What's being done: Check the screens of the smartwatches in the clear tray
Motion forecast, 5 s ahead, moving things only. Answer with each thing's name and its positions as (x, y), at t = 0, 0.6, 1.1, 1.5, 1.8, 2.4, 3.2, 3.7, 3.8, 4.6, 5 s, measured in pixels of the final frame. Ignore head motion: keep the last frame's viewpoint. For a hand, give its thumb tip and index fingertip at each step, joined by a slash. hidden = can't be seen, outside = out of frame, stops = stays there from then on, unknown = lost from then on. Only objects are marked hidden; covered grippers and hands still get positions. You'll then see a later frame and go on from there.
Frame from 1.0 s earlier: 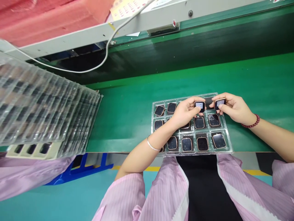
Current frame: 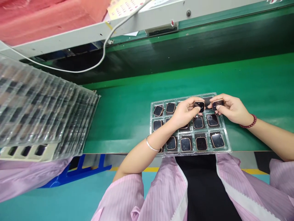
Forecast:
rose-gold smartwatch: (199, 107) (199, 106) (198, 104) (198, 103) (198, 103) (198, 107) (197, 105) stops
left hand: (204, 108)/(205, 102) (200, 108)/(203, 102) (202, 111)/(203, 99) (204, 107)/(203, 93) (201, 105)/(204, 98) (202, 106)/(204, 103) (198, 106)/(202, 102) (198, 108)/(200, 99) (197, 108)/(200, 100) (199, 110)/(201, 99) (201, 110)/(201, 99)
right hand: (213, 106)/(211, 102) (215, 107)/(211, 102) (214, 111)/(208, 98) (214, 107)/(211, 94) (217, 102)/(212, 98) (214, 106)/(209, 103) (216, 103)/(212, 100) (217, 107)/(209, 97) stops

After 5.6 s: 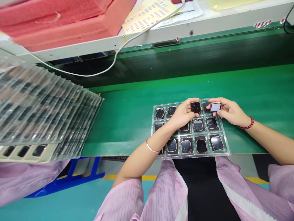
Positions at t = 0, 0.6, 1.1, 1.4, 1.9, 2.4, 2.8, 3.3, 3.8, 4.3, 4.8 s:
rose-gold smartwatch: (215, 107) (215, 107) (215, 109) (216, 109) (217, 109) (220, 110) (220, 109) (218, 106) (219, 108) (223, 108) (217, 107)
left hand: (194, 116)/(199, 101) (193, 116)/(200, 102) (200, 113)/(202, 103) (200, 113)/(201, 97) (201, 112)/(202, 105) (201, 105)/(201, 108) (200, 108)/(201, 104) (198, 113)/(200, 102) (198, 111)/(201, 99) (198, 107)/(203, 103) (194, 115)/(202, 100)
right hand: (216, 113)/(208, 102) (216, 113)/(208, 103) (212, 114)/(208, 105) (214, 114)/(209, 105) (215, 113)/(209, 106) (215, 109)/(212, 110) (215, 111)/(213, 109) (215, 113)/(211, 105) (214, 115)/(211, 108) (216, 112)/(216, 111) (215, 114)/(211, 105)

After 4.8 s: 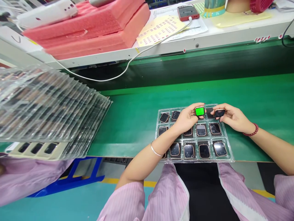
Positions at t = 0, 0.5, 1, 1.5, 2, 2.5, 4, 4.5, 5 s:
rose-gold smartwatch: (199, 111) (199, 112) (199, 112) (200, 110) (198, 105) (202, 113) stops
rose-gold smartwatch: (220, 113) (219, 112) (218, 112) (219, 109) (223, 106) (222, 113) (220, 116) stops
left hand: (198, 120)/(205, 105) (202, 118)/(204, 106) (201, 119)/(204, 106) (206, 119)/(204, 103) (196, 103)/(203, 108) (203, 119)/(206, 108) (204, 120)/(207, 111) (205, 118)/(206, 114) (203, 120)/(207, 111)
right hand: (218, 119)/(214, 111) (217, 120)/(213, 109) (216, 120)/(211, 107) (218, 116)/(213, 103) (228, 105)/(214, 110) (215, 120)/(214, 112) (215, 122)/(212, 115) (216, 120)/(211, 115) (215, 123)/(212, 116)

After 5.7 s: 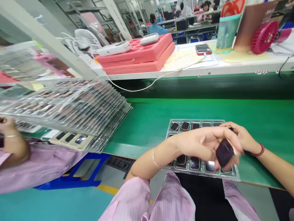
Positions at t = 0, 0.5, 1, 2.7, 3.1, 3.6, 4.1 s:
rose-gold smartwatch: (226, 153) (201, 139) (206, 123) (205, 124) (207, 125) (206, 124) (207, 120)
rose-gold smartwatch: (231, 130) (229, 133) hidden (249, 126) (225, 125) (222, 126) (219, 123)
left hand: (215, 166)/(233, 150) (201, 149)/(209, 135) (207, 128)/(210, 120) (204, 140)/(211, 119) (210, 128)/(212, 123) (209, 128)/(211, 121) (209, 122)/(209, 112)
right hand: (223, 135)/(220, 128) (235, 130)/(222, 125) unknown

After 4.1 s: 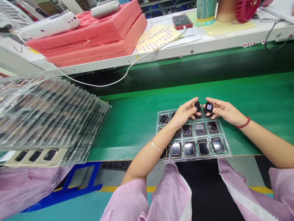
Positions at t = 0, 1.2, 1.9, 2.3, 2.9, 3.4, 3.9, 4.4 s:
rose-gold smartwatch: (197, 107) (201, 112) (197, 110) (201, 110) (196, 108) (192, 107) hidden hidden
rose-gold smartwatch: (209, 107) (208, 112) (210, 113) (209, 109) (205, 108) (202, 106) hidden hidden
rose-gold smartwatch: (161, 129) (161, 129) (161, 129) (161, 129) (161, 129) (166, 129) (172, 108) (181, 111)
rose-gold smartwatch: hidden hidden hidden hidden (170, 133) (170, 133) (189, 110) (188, 111)
left hand: (199, 108)/(198, 97) (203, 113)/(202, 103) (198, 114)/(200, 105) (200, 115)/(202, 106) (162, 135)/(162, 130) (171, 131)/(169, 126) (176, 108)/(178, 102) (181, 111)/(184, 104)
right hand: (211, 110)/(205, 99) (209, 115)/(204, 106) (208, 119)/(202, 110) (210, 115)/(205, 106) (191, 126)/(189, 123) (178, 129)/(180, 124) (190, 106)/(194, 103) (194, 111)/(190, 105)

